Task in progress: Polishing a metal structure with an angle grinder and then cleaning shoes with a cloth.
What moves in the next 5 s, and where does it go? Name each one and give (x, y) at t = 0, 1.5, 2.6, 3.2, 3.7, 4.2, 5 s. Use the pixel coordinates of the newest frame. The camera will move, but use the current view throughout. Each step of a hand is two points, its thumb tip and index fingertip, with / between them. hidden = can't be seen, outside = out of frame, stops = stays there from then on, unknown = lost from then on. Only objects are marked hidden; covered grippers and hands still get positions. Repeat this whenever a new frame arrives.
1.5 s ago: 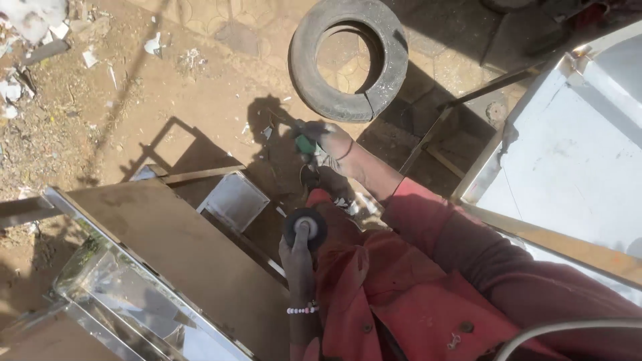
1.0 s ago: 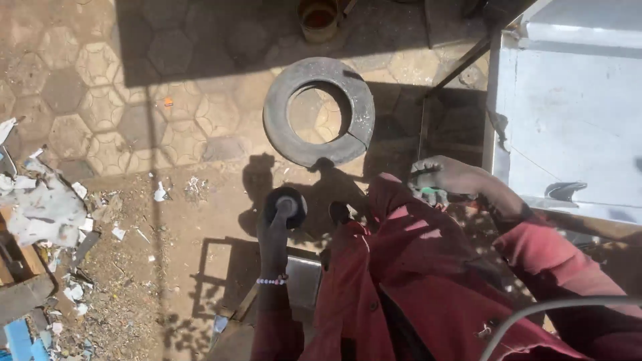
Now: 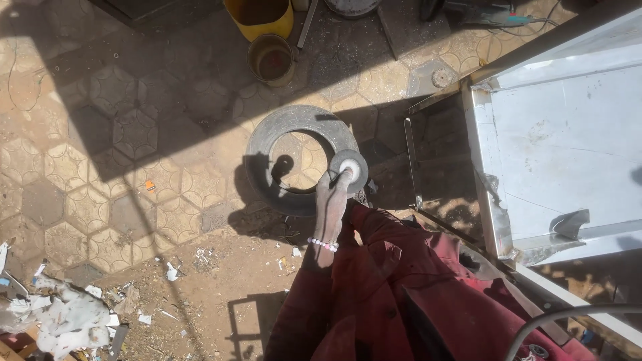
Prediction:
black polishing disc with pale hub: (348, 170) outside hidden hidden hidden hidden hidden
left hand: (351, 169)/(346, 173) (298, 27)/(302, 34) (301, 116)/(310, 95) (293, 165)/(292, 172) (316, 152)/(325, 178) (281, 189)/(284, 195) (291, 173)/(297, 176)
right hand: (475, 245)/(460, 216) outside (322, 77)/(309, 97) (347, 136)/(347, 178) (349, 156)/(350, 179) (333, 134)/(336, 144) (310, 89)/(314, 95)

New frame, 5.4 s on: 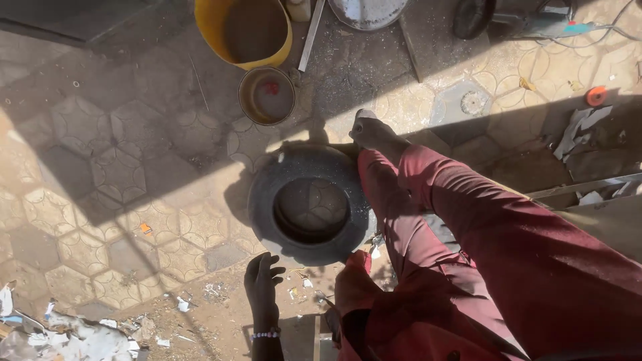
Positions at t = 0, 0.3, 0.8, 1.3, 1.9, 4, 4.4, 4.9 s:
left hand: (267, 256)/(272, 254) (325, 155)/(333, 159) (510, 1)/(497, 13) outside outside unknown
right hand: (353, 134)/(357, 137) (413, 83)/(414, 92) (503, 52)/(495, 60) (528, 18)/(517, 31) outside outside outside outside

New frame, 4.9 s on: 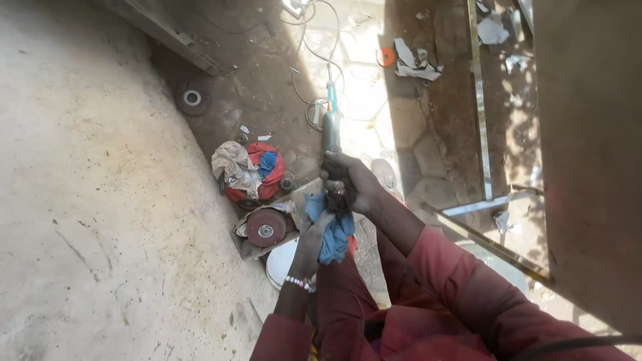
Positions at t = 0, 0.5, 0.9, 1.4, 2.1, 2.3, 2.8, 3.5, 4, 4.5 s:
light blue cloth: (332, 229) (407, 231) (420, 264) (440, 269) (491, 332) (513, 358) outside outside outside hidden
dark brown rag: (338, 193) (447, 213) (501, 275) (534, 271) outside outside outside outside outside outside
left hand: (330, 202)/(335, 210) (437, 225)/(433, 239) (434, 242)/(431, 250) (487, 267)/(477, 264) outside/(546, 331) outside/(559, 346) outside/(575, 356) outside outside outside
right hand: (325, 153)/(319, 162) (407, 192)/(401, 186) (464, 217)/(455, 221) (496, 230)/(491, 227) (563, 325)/(551, 320) (601, 358)/(582, 346) outside outside outside unknown

